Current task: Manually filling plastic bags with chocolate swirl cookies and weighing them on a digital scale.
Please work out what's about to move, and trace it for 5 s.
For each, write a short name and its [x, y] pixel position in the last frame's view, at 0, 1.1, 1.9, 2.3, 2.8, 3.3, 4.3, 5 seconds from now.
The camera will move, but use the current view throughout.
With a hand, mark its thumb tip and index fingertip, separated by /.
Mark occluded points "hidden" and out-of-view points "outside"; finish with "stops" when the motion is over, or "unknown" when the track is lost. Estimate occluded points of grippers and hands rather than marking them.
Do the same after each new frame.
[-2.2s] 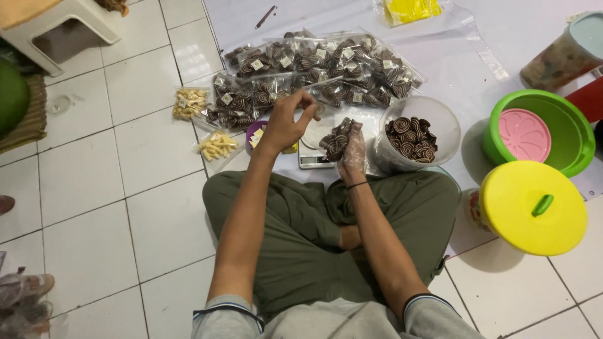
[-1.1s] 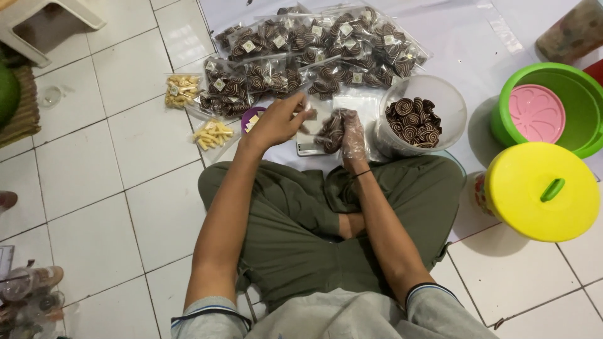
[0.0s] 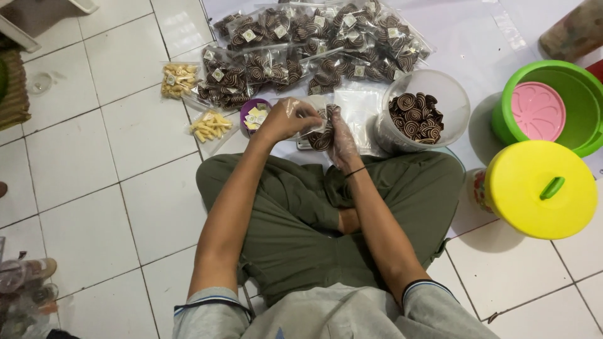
clear plastic bag of chocolate swirl cookies: [321, 132] [322, 133] [324, 114] [322, 94] [320, 129] [317, 122] [323, 141] [307, 166]
small white paper label: [319, 123] hidden [322, 121] [316, 125] [308, 132] hidden hidden hidden
left hand: [320, 126]/[317, 122] [324, 118]/[321, 119] [302, 78]/[306, 80] [330, 104]/[318, 84] [314, 102]/[328, 109] [314, 106]/[323, 106] [295, 106]/[302, 102] [310, 162]/[307, 141]
right hand: [337, 111]/[326, 106] [346, 110]/[317, 109] [345, 111]/[325, 106] [332, 109]/[329, 98] [332, 105]/[332, 92] [328, 101]/[329, 93] [349, 107]/[341, 100] [325, 166]/[319, 142]

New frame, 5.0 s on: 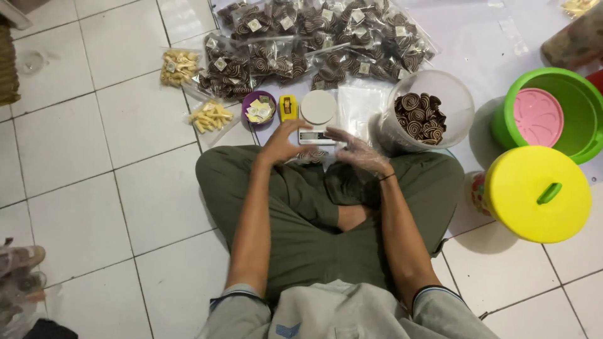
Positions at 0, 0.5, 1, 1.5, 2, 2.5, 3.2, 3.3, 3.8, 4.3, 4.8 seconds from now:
clear plastic bag of chocolate swirl cookies: [313, 153] [316, 132] [321, 134] stops
left hand: [316, 150]/[313, 127] [312, 113]/[316, 112] [308, 110]/[316, 111] [312, 112]/[307, 111] [309, 111]/[314, 109] [305, 109]/[311, 109] [300, 108]/[307, 109] [301, 108]/[307, 106] [307, 104]/[306, 105] [317, 110]/[318, 111] [316, 110]/[315, 113]
right hand: [332, 155]/[326, 129] [333, 115]/[328, 113] [338, 108]/[331, 103] [335, 111]/[332, 106] [331, 109]/[329, 104] [338, 108]/[334, 103] [341, 107]/[335, 103] [340, 107]/[334, 101] [339, 105]/[336, 101] [325, 108]/[325, 104] [326, 109]/[328, 106]

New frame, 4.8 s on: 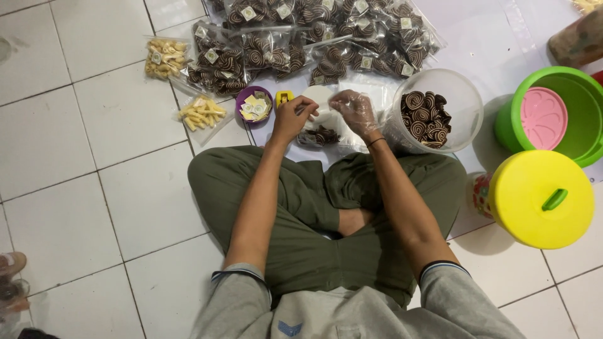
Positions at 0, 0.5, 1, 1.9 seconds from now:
left hand: [317, 105]/[316, 108] [305, 103]/[308, 101] [309, 106]/[308, 102] [304, 107]/[309, 103]
right hand: [328, 103]/[329, 100] [335, 101]/[332, 94] [334, 104]/[333, 95] [340, 104]/[336, 98]

